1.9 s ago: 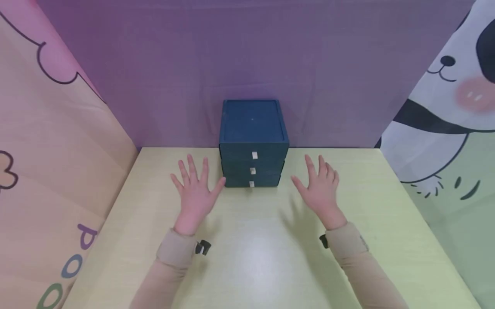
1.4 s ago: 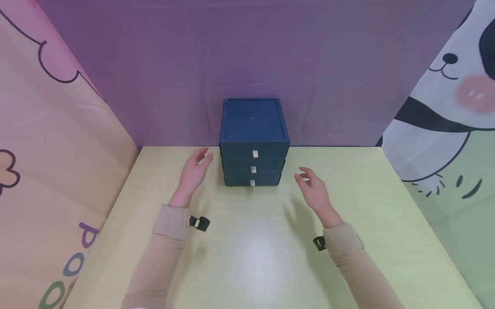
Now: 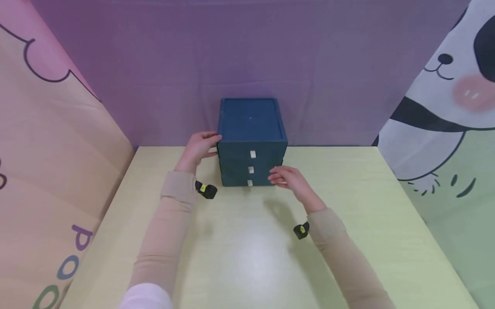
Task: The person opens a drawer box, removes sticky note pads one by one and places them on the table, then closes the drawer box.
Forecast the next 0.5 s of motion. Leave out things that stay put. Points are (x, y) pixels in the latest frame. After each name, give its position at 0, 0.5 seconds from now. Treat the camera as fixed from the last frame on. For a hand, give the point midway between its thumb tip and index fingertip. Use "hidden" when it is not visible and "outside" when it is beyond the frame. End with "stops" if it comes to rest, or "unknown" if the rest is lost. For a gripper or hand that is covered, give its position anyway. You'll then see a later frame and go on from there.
right hand: (273, 170) (261, 162)

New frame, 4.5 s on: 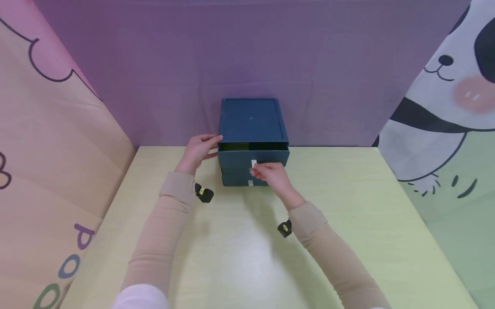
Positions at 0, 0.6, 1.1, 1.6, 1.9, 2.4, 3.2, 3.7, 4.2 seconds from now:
dark blue drawer with white pull tab: (254, 159) (254, 161) (254, 162) (254, 163) (253, 164) (253, 166) (254, 169) (254, 171) (254, 174)
right hand: (254, 167) (255, 169) (255, 170) (255, 172) (254, 174) (255, 176) (255, 180) (255, 181) (254, 185)

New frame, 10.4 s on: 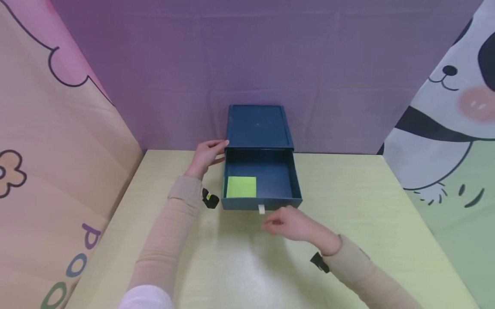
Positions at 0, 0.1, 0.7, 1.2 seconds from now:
right hand: (265, 230) (264, 229) (264, 177) (254, 157)

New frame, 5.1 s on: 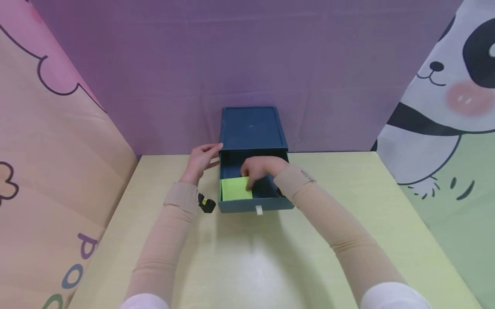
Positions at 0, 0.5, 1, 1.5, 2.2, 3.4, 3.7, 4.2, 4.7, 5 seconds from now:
lime green sticky note pad: (237, 189) (237, 189) (239, 190) (239, 189) (242, 182) (256, 158) (264, 156) (277, 157) (296, 160) (305, 164)
right hand: (248, 186) (248, 183) (252, 186) (251, 182) (248, 170) (265, 146) (272, 145) (285, 147) (303, 153) (312, 156)

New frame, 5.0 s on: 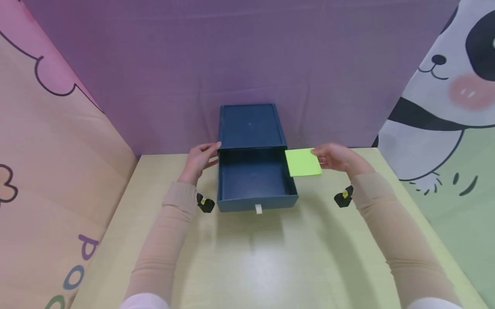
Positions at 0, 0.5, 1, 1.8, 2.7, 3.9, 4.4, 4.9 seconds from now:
lime green sticky note pad: (303, 162) (318, 170) (321, 180) (317, 194) stops
right hand: (311, 153) (326, 162) (330, 175) (326, 185) (327, 186) (329, 184) (332, 181) (325, 170)

